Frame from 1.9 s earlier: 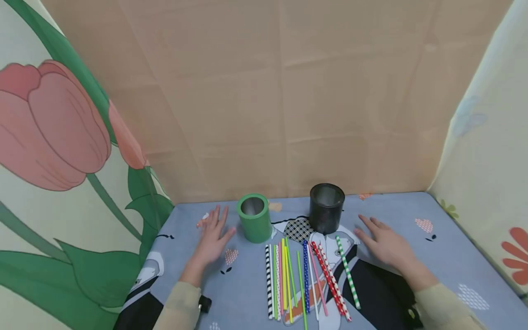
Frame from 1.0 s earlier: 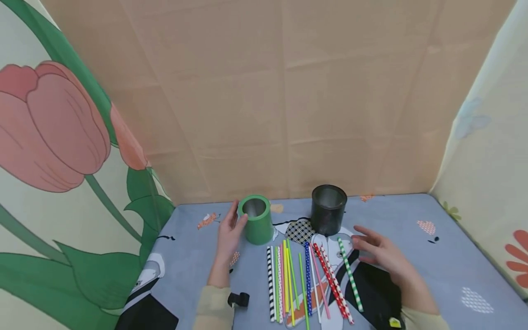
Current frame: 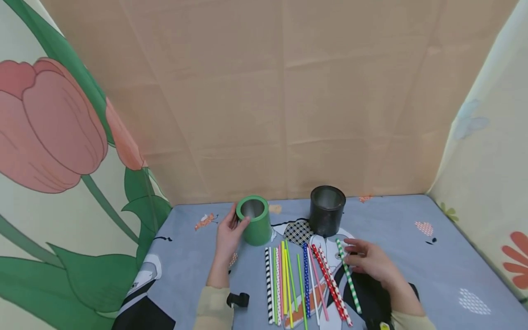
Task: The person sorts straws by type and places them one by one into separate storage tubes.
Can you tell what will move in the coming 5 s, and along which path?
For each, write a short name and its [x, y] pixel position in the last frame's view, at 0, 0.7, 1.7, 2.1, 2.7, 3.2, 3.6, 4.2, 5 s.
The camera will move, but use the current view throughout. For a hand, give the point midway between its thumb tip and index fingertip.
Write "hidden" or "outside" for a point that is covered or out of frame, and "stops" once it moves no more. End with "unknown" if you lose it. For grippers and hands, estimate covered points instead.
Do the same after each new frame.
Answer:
green and white striped straw: [349, 276] [349, 276] [349, 276] [352, 276] [353, 275] [356, 265] [346, 249] [317, 220] [277, 196]
right hand: [353, 248] [352, 252] [351, 252] [354, 252] [357, 250] [362, 237] [357, 223] [337, 203] [297, 186]

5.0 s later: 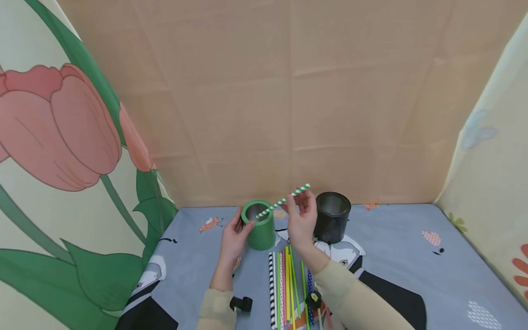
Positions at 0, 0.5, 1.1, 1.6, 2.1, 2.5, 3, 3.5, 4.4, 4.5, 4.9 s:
green and white striped straw: [282, 201] [270, 206] [268, 207] [266, 211] stops
right hand: [302, 192] [286, 195] [282, 199] [283, 201] [283, 201] [289, 200] [295, 202] [319, 216] [335, 251] [337, 253] [339, 261]

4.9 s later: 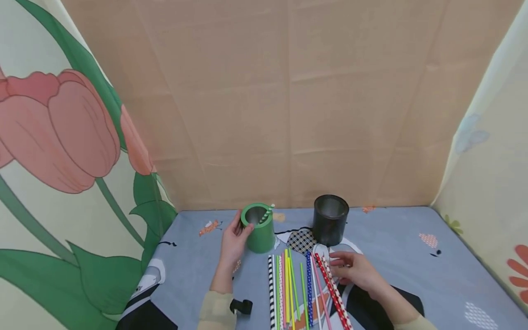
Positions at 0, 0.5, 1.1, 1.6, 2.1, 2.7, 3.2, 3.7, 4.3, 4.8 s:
right hand: [338, 263] [339, 270] stops

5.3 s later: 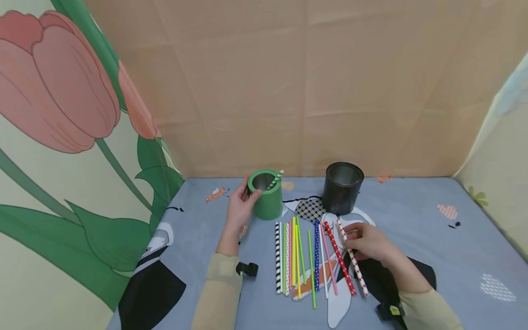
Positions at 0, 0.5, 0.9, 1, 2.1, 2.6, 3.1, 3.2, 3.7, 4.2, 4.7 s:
white straw with red hearts: [352, 258] [354, 254] [353, 254] [353, 254] [336, 227] [326, 211] [318, 199] [316, 196] [313, 181] [304, 176] [290, 176]
right hand: [353, 237] [353, 231] [352, 230] [352, 230] [343, 204] [339, 192] [335, 184] [336, 183] [338, 172] [326, 169] [310, 168]

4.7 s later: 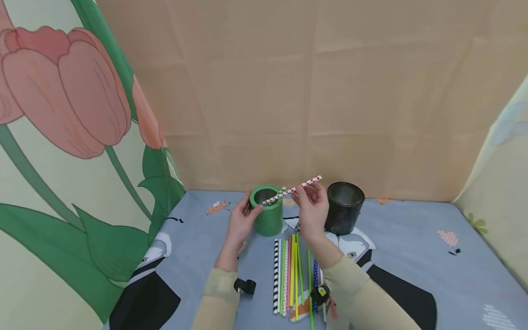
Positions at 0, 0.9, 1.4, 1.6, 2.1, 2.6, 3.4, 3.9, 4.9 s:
white straw with red hearts: [291, 191] [282, 193] [279, 194] [275, 197] stops
right hand: [311, 184] [297, 188] [296, 190] [297, 189] [301, 189] [310, 187] [327, 199] [333, 212] [344, 250]

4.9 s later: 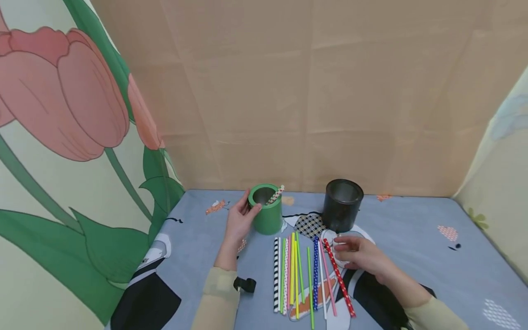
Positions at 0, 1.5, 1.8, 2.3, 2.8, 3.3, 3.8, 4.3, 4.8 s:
red straw with white dots: [339, 278] [340, 278] [339, 279] [340, 277] [341, 276] [343, 274] [334, 261] [322, 244] [309, 227]
right hand: [344, 248] [339, 256] [339, 256] [339, 258] [340, 257] [342, 253] [337, 237] [331, 220] [326, 205]

